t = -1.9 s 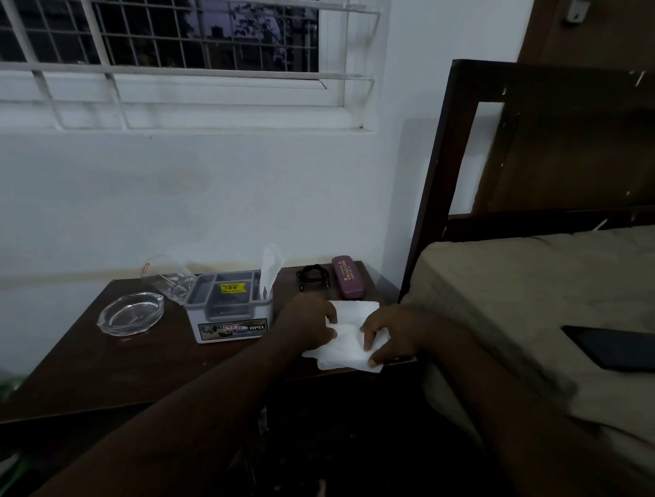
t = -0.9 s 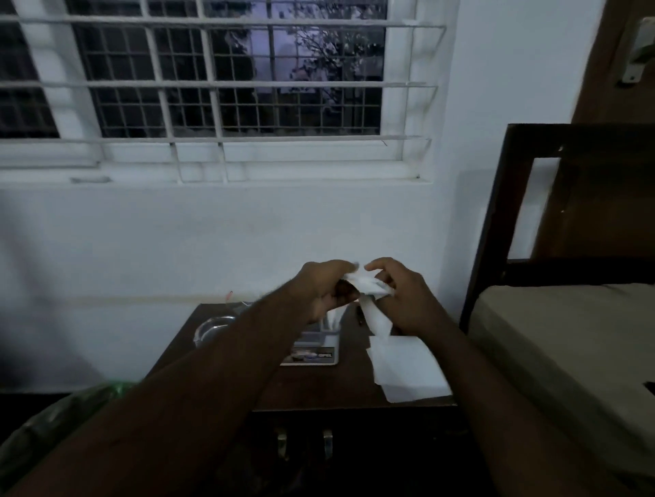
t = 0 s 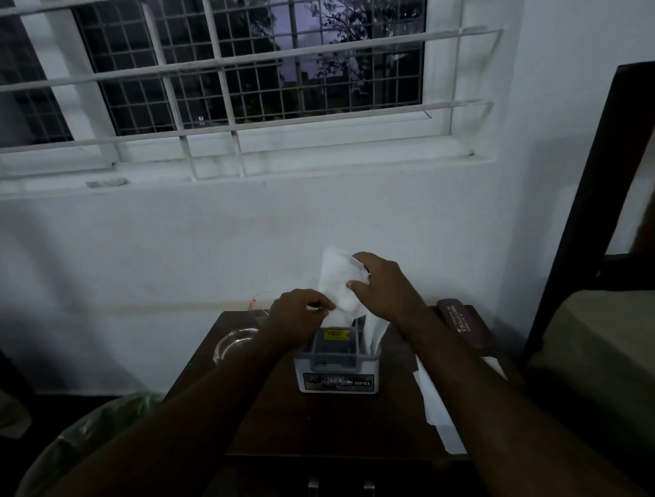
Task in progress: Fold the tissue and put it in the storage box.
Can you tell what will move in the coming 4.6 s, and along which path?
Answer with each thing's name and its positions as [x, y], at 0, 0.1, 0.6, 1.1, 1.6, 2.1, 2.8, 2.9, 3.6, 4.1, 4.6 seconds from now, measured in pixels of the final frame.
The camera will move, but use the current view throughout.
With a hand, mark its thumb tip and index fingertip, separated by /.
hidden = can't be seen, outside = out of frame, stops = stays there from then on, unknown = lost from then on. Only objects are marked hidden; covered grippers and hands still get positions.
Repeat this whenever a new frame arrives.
white paper tissue: [341, 285] [340, 287] [333, 291] [335, 300] [343, 310] stops
white paper tissue: [438, 405] [438, 405] [438, 405] [438, 405] [438, 405] [438, 405] [494, 415] [492, 414] [488, 427] [504, 452] [500, 458]
left hand: [325, 311]/[333, 309] [326, 315]/[332, 314] [325, 320]/[317, 294] [323, 302]/[322, 286] [334, 308]/[322, 290] [337, 321]/[323, 293] [328, 304]/[323, 275] [379, 332]/[384, 315] [450, 434]/[425, 376] [451, 439]/[441, 423] [454, 444]/[453, 413]
right hand: [350, 281]/[350, 258] [348, 283]/[349, 258] [340, 293]/[343, 266] [347, 314]/[343, 284] [380, 305]/[383, 256] [513, 361]/[512, 323] [476, 370]/[487, 361] [475, 375]/[486, 362] [488, 390]/[484, 384] [538, 411]/[514, 415] [489, 431]/[486, 420]

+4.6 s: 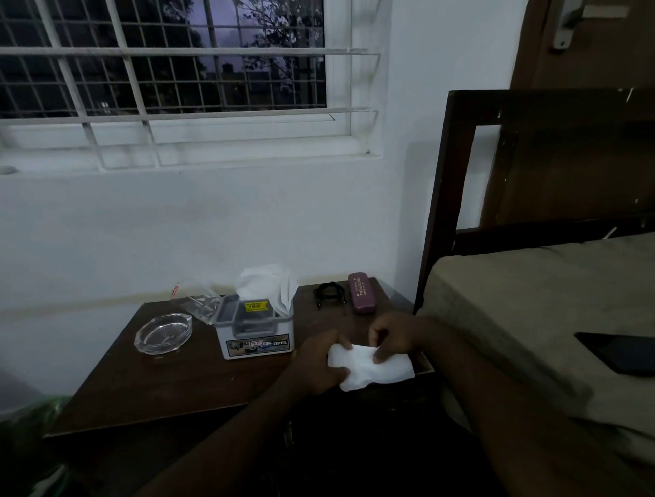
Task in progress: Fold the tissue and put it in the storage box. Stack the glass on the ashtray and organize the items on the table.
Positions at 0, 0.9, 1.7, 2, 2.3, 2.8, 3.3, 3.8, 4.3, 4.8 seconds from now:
white paper tissue: [370, 367] [218, 279] [211, 273] [214, 270] [229, 303] [234, 266] stops
grey plastic storage box: [256, 328] [256, 328] [256, 328] [256, 328] [256, 328] [259, 328] [263, 311] [266, 287] stops
clear drinking glass: [196, 302] [196, 302] [196, 302] [196, 302] [196, 302] [196, 302] [196, 302] [196, 302] [196, 302] [186, 291]
left hand: [348, 373]/[348, 351] [207, 288]/[208, 275] [213, 301]/[212, 282] [216, 303]/[217, 282] [240, 299]/[228, 300] [238, 371]/[224, 316] [238, 352]/[232, 298] [247, 319]/[239, 277] [244, 317]/[240, 276] [191, 340]/[112, 320]
right hand: [374, 360]/[372, 352] [239, 278]/[248, 266] [282, 262]/[291, 248] [280, 264]/[288, 248] [278, 271]/[284, 256] [279, 370]/[286, 308] [287, 346]/[291, 294] [289, 312]/[292, 274] [287, 311]/[293, 271] [182, 301]/[192, 269]

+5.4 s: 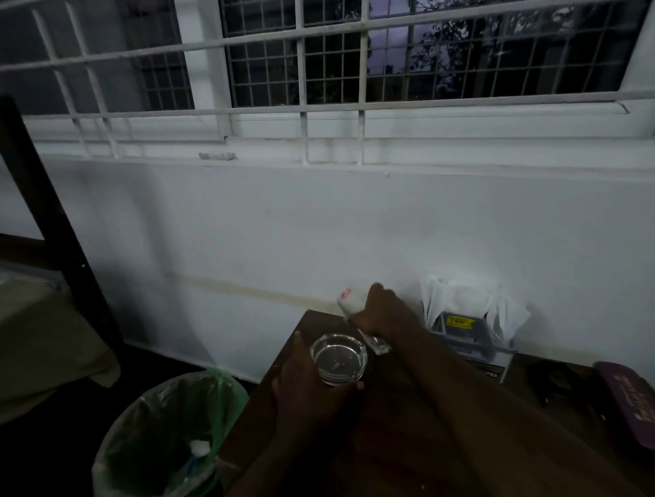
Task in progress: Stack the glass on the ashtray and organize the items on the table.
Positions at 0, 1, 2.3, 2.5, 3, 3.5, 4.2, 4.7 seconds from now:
round glass ashtray: [339, 359] [349, 336] [359, 338] [360, 338] [363, 338] [365, 339] [379, 344] [379, 344]
maroon spectacle case: [629, 403] [629, 403] [629, 403] [629, 403] [629, 403] [631, 404] [577, 383] [582, 384]
coiled black cable: [559, 382] [559, 382] [559, 382] [559, 382] [553, 376] [559, 379] [538, 374] [538, 374]
left hand: [368, 382]/[326, 344] [374, 342]/[329, 316] [390, 354]/[354, 329] [391, 352]/[352, 329] [395, 356]/[352, 331] [393, 360]/[356, 332] [406, 367]/[354, 320] [403, 366]/[344, 313]
right hand: [341, 318]/[372, 297] [337, 314]/[373, 287] [488, 374]/[522, 348] [544, 387]/[573, 365] [509, 388]/[530, 363] [619, 417]/outside [576, 405]/[606, 380] [575, 405]/[608, 385]

